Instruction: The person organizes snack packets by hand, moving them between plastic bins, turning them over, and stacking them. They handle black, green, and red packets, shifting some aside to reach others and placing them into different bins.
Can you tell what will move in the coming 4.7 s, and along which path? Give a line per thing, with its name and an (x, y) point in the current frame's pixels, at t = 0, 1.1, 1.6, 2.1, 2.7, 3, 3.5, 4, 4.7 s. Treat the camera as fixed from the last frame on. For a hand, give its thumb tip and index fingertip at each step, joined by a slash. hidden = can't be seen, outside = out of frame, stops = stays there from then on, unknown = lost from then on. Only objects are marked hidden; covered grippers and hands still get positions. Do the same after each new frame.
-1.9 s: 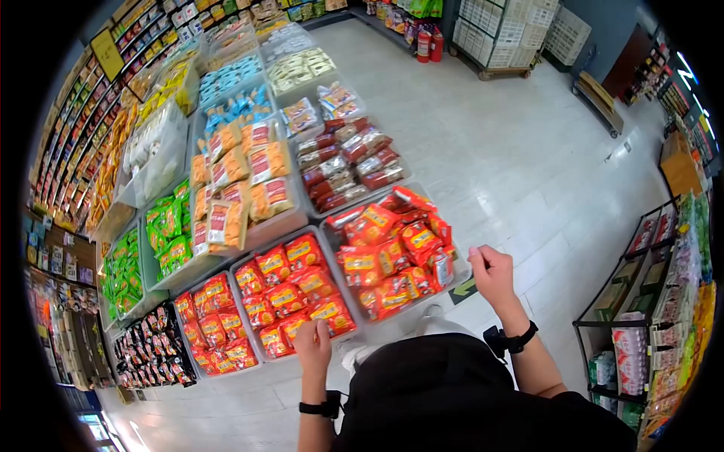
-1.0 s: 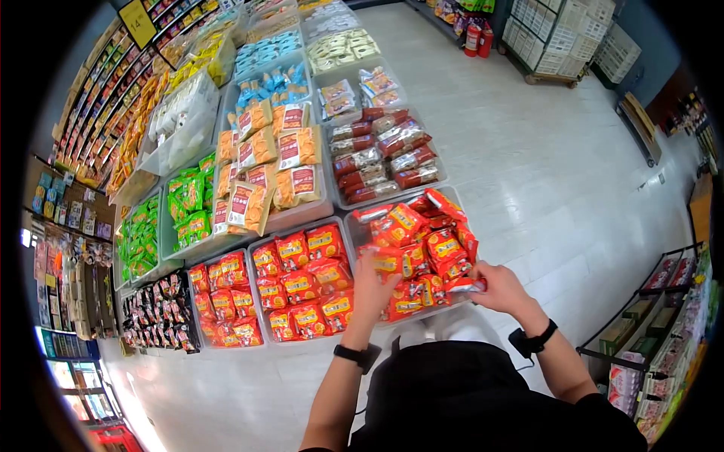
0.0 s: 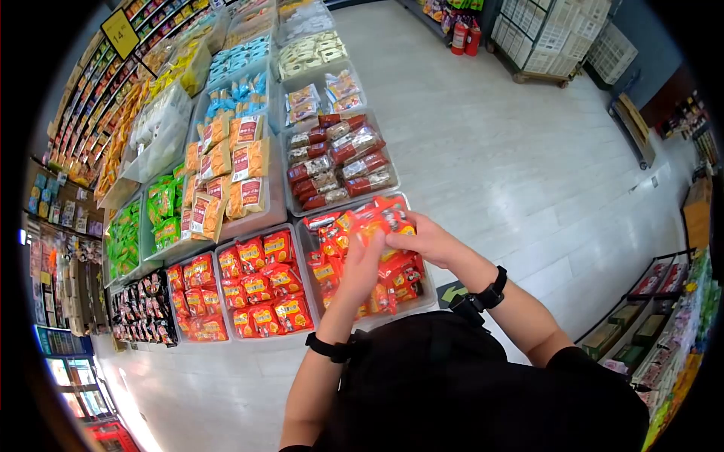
bunch of red snack packets: (380, 220) (396, 231) (354, 156) (336, 173) stops
bunch of red snack packets: hidden hidden (350, 230) (353, 246) (310, 168) (303, 167) stops
red snack packet: (393, 213) (393, 213) (393, 213) (393, 213) (389, 200) (362, 146) (369, 163) stops
bunch of red snack packets: hidden hidden hidden hidden hidden hidden hidden (327, 258) (356, 299)
bunch of red snack packets: hidden hidden hidden hidden hidden hidden hidden (388, 242) (381, 269)
left hand: (375, 233)/(366, 217) (361, 239)/(350, 229) (359, 278)/(339, 224) (352, 262)/(339, 230) (307, 161)/(293, 168) (306, 191)/(291, 180) (334, 246)/(331, 225) (322, 271)/(310, 255) (362, 316)/(340, 282)
right hand: (386, 236)/(383, 212) (402, 226)/(391, 214) (343, 154)/(353, 136) (351, 155)/(363, 142) (398, 203)/(398, 191) (372, 165)/(366, 145) (374, 254)/(388, 225) (391, 252)/(391, 238) (377, 283)/(393, 245)

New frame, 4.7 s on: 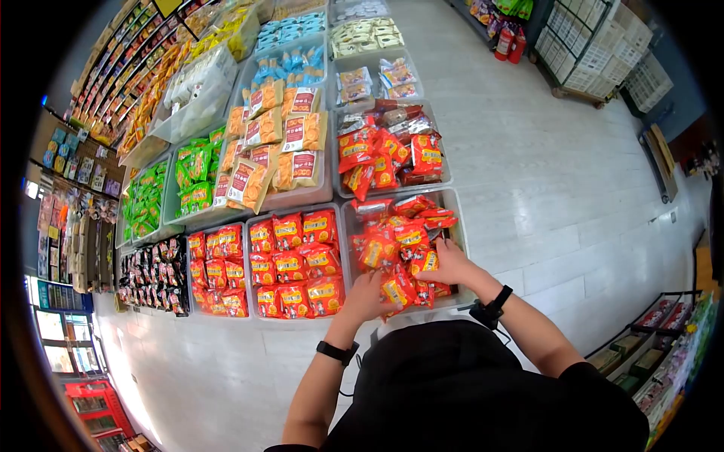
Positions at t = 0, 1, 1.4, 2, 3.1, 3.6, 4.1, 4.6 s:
bunch of red snack packets: (396, 289) (356, 254) (344, 258) (386, 272) (393, 265) (372, 242) (362, 106) (364, 110)
bunch of red snack packets: (424, 262) (452, 237) (465, 231) (422, 276) (436, 271) (456, 214) (398, 98) (394, 118)
left hand: (399, 307)/(380, 271) (367, 269)/(355, 249) (362, 273)/(357, 261) (397, 280)/(384, 270) (406, 273)/(373, 248) (379, 254)/(374, 232) (385, 119)/(339, 107) (390, 155)/(372, 115)
right hand: (420, 276)/(438, 240) (450, 240)/(455, 232) (462, 234)/(467, 226) (419, 287)/(422, 286) (423, 277)/(435, 251) (451, 217)/(450, 194) (401, 86)/(403, 94) (416, 90)/(414, 95)

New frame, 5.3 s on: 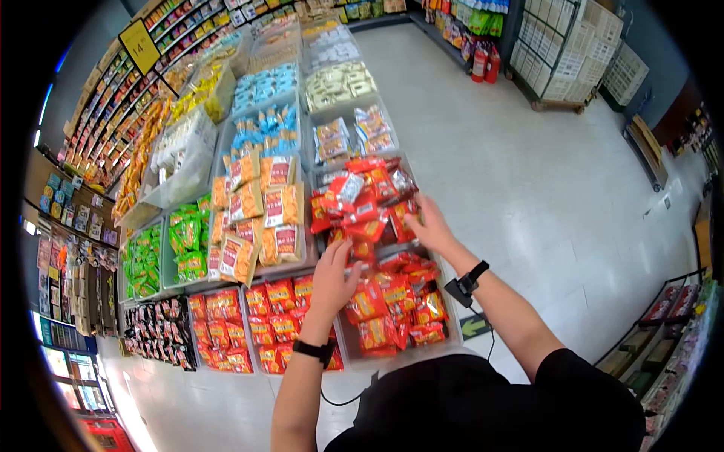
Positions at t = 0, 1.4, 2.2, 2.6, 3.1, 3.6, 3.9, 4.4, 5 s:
bunch of red snack packets: (429, 306) (427, 307) (457, 295) (424, 321) (491, 293) (481, 297) (472, 295) (464, 293) (421, 303)
bunch of red snack packets: hidden hidden hidden hidden hidden (421, 297) (418, 292) (416, 293) (334, 316)
left hand: (363, 268)/(350, 243) (387, 347)/(383, 319) (417, 342)/(408, 337) (404, 318)/(402, 315) (427, 343)/(430, 301) (425, 332)/(435, 314) (423, 339)/(432, 306) (425, 334)/(429, 314) (324, 323)/(315, 309)
right hand: (407, 220)/(416, 199) (425, 307)/(426, 288) (460, 296)/(458, 279) (426, 319)/(423, 302) (512, 285)/(492, 269) (499, 289)/(481, 278) (488, 289)/(473, 278) (473, 290)/(465, 280) (425, 298)/(415, 289)

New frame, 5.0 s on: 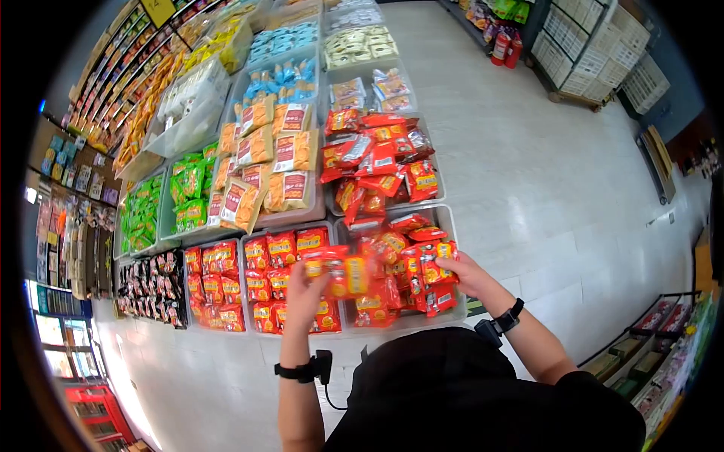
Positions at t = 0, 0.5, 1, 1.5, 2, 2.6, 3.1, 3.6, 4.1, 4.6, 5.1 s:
bunch of red snack packets: (431, 264) (317, 277) (300, 283) (300, 283) (300, 283) (300, 283) (300, 283) (300, 283) (300, 283) (300, 283) hidden
bunch of red snack packets: (338, 271) (283, 290) (279, 285) (279, 285) (279, 285) (279, 285) (279, 285) (279, 285) (279, 285) (279, 285) hidden
bunch of red snack packets: hidden hidden hidden (383, 294) (386, 299) (226, 244) (250, 157) stops
red snack packets: hidden hidden hidden (431, 262) (430, 284) (317, 210) (284, 169) stops
red snack packets: hidden hidden hidden hidden hidden hidden hidden hidden (398, 259) (404, 258) (316, 283)
left hand: (327, 277)/(319, 262) (283, 301)/(275, 291) (259, 292)/(258, 284) (377, 294)/(375, 264) (378, 319)/(373, 287) (217, 245)/(221, 234) (239, 192)/(217, 184) (404, 275)/(382, 227) (402, 287)/(402, 248) (401, 278)/(405, 244) (324, 302)/(309, 270)
right hand: (436, 258)/(425, 249) (313, 277)/(312, 265) (309, 281)/(321, 262) (420, 312)/(437, 268) (433, 303)/(438, 297) (325, 202)/(327, 207) (361, 212)/(361, 208) (402, 280)/(423, 238) (429, 266)/(423, 243) (427, 247)/(424, 239) (413, 250)/(418, 243)

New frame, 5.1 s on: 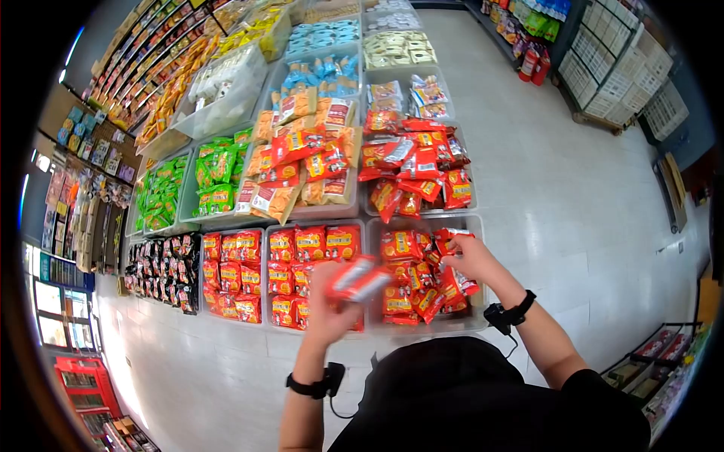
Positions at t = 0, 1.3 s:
red snack packets: (359, 280) (302, 118)
left hand: (359, 300)/(349, 267) (378, 264)/(363, 235)
right hand: (446, 256)/(450, 250) (420, 206)/(427, 192)

